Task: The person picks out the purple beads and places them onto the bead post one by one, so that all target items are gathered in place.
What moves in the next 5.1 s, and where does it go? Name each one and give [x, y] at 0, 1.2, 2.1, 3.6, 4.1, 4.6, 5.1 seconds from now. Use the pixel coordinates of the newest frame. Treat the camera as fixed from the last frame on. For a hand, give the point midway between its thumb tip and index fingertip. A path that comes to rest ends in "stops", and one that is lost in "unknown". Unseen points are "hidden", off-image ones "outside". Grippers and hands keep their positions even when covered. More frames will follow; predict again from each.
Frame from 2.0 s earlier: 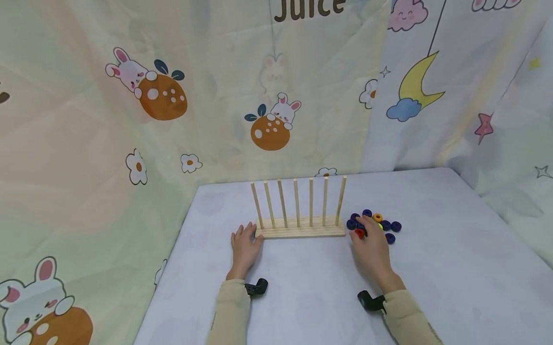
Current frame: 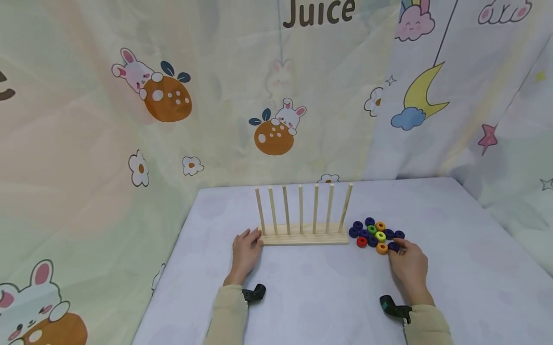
purple bead: [393, 246] [381, 238] [353, 240] [330, 237] [321, 231] [311, 221] [302, 210]
right hand: [399, 247] [384, 238] [355, 241] [332, 239] [322, 233] [312, 224] [303, 213]

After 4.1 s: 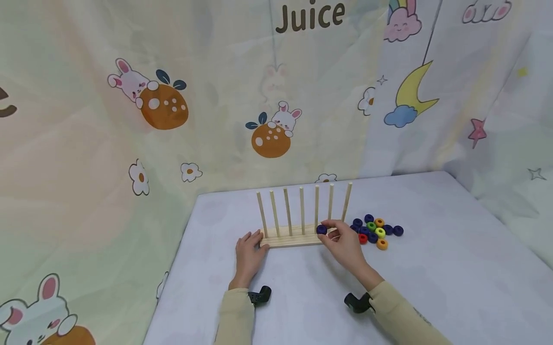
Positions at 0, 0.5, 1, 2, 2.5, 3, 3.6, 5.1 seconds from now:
purple bead: [321, 230] [312, 220] [303, 210] [280, 196] [269, 193] [261, 190] [258, 189] [267, 234]
right hand: [323, 231] [313, 223] [303, 212] [280, 196] [270, 194] [262, 190] [259, 189] [275, 203]

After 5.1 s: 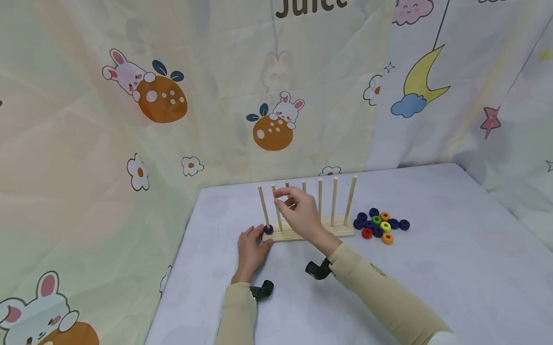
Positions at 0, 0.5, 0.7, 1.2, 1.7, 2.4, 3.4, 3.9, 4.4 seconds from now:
right hand: [276, 198] [289, 212] [296, 217] [311, 227] [326, 234] [347, 230] [380, 225] [382, 229] [380, 232]

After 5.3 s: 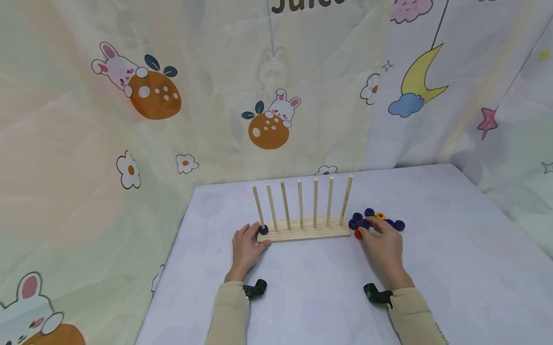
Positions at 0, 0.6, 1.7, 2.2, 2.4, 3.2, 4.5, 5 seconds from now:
purple bead: [365, 224] [349, 227] [329, 233] [321, 233] [315, 232] [302, 220] [286, 206] [279, 200]
right hand: [368, 225] [351, 229] [331, 235] [322, 236] [316, 235] [303, 222] [286, 208] [279, 201]

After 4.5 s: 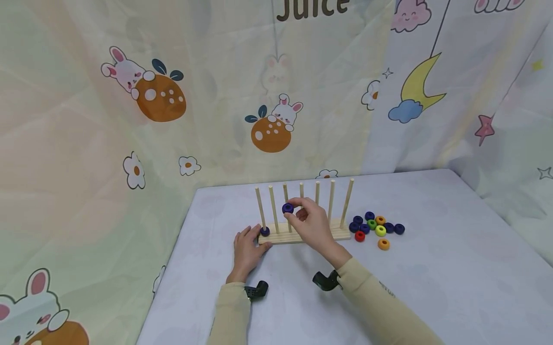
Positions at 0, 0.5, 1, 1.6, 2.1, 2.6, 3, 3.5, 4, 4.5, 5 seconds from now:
purple bead: [288, 208] [281, 202] [273, 195] [266, 188] [259, 187] [256, 186] [257, 188] [257, 191] [265, 227] stops
right hand: [288, 210] [281, 203] [274, 195] [268, 188] [261, 188] [258, 187] [258, 189] [258, 191] [261, 192] [269, 192] [282, 199]

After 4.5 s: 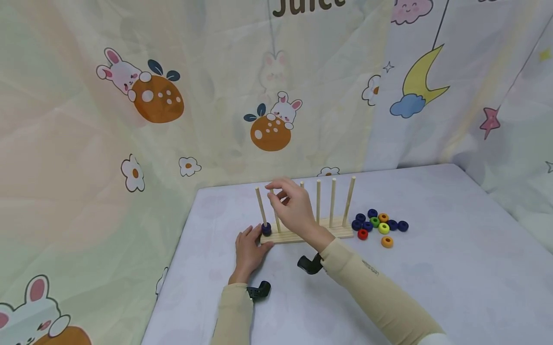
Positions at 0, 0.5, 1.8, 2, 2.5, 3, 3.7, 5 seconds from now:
right hand: [269, 192] [282, 199] [315, 225] [321, 228] [340, 226] [357, 223] [396, 216] [409, 227]

